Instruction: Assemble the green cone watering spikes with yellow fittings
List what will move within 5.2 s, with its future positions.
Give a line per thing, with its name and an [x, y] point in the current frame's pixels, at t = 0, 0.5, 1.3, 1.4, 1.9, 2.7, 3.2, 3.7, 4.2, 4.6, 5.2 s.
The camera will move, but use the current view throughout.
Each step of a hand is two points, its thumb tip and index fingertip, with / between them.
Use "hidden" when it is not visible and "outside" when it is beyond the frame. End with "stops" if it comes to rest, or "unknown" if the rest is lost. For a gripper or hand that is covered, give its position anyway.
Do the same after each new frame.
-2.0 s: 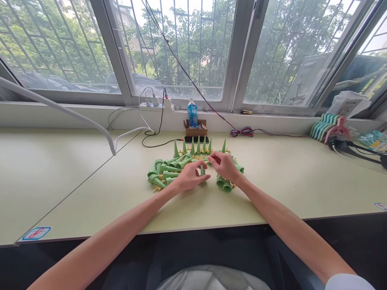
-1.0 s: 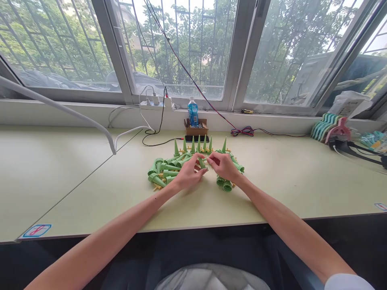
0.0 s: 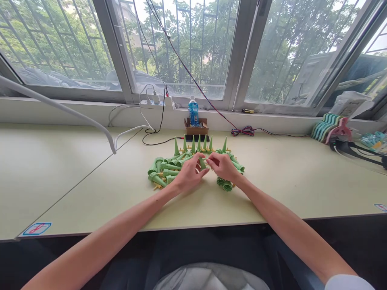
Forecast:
left hand: [209, 169]/[207, 159] [209, 170]/[207, 155] [202, 153]/[201, 164] [202, 155]/[202, 165] [208, 159]/[203, 161] [208, 161]/[201, 158] [199, 154]/[201, 169] [199, 156]/[205, 175] [203, 155]/[207, 173] [205, 156]/[207, 169] [210, 167]/[204, 167]

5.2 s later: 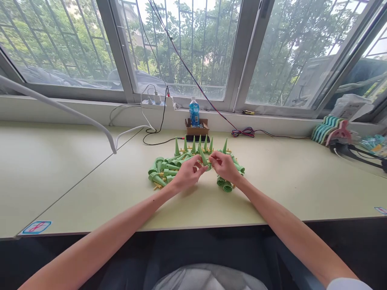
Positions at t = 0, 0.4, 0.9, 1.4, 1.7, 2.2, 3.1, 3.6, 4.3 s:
left hand: [210, 168]/[204, 167] [208, 167]/[205, 167] [202, 153]/[201, 172] [206, 157]/[208, 175] [211, 165]/[205, 172] [211, 168]/[203, 168] [205, 157]/[201, 163] [207, 158]/[206, 170] [210, 166]/[205, 165]

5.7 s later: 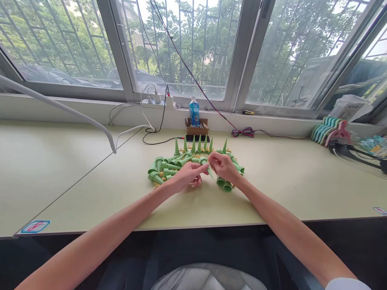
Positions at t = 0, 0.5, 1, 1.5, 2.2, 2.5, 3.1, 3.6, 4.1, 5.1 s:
left hand: [212, 166]/[209, 175] [212, 171]/[204, 175] [202, 152]/[203, 172] [201, 155]/[209, 177] [206, 157]/[208, 170] [210, 164]/[204, 170] [210, 168]/[206, 165] [202, 152]/[201, 169] [206, 156]/[210, 175] [212, 172]/[202, 172]

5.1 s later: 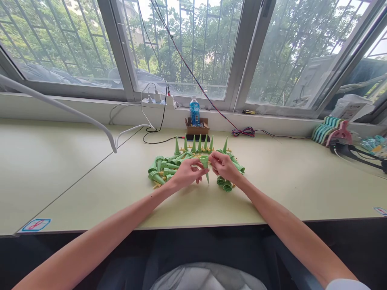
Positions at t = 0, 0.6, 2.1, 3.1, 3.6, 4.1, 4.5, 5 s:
left hand: [212, 171]/[202, 172] [209, 168]/[206, 170] [210, 165]/[204, 170] [206, 156]/[206, 163] [207, 157]/[206, 174] [210, 164]/[204, 173] [210, 168]/[204, 170] [211, 166]/[208, 163]

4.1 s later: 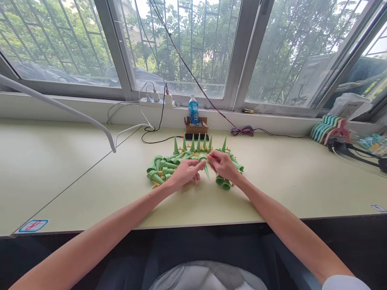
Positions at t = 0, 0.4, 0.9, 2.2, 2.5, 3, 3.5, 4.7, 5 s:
left hand: [209, 163]/[203, 172] [209, 168]/[203, 169] [210, 166]/[206, 162] [209, 165]/[205, 169] [209, 168]/[208, 164] [206, 167]/[209, 162] [204, 155]/[202, 172] [207, 165]/[208, 157] [205, 166]/[209, 157]

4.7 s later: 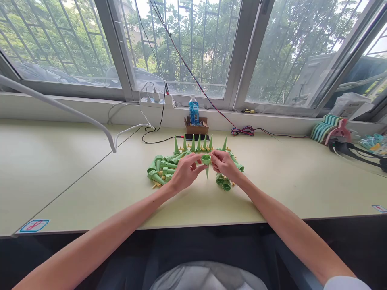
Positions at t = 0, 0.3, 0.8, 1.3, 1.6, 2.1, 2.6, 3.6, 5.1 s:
left hand: [207, 165]/[209, 157] [206, 166]/[209, 157] [206, 159]/[201, 164] [206, 158]/[207, 169] [210, 166]/[202, 172] [208, 167]/[207, 162] [206, 156]/[202, 171] [210, 168]/[203, 164] [210, 165]/[203, 171]

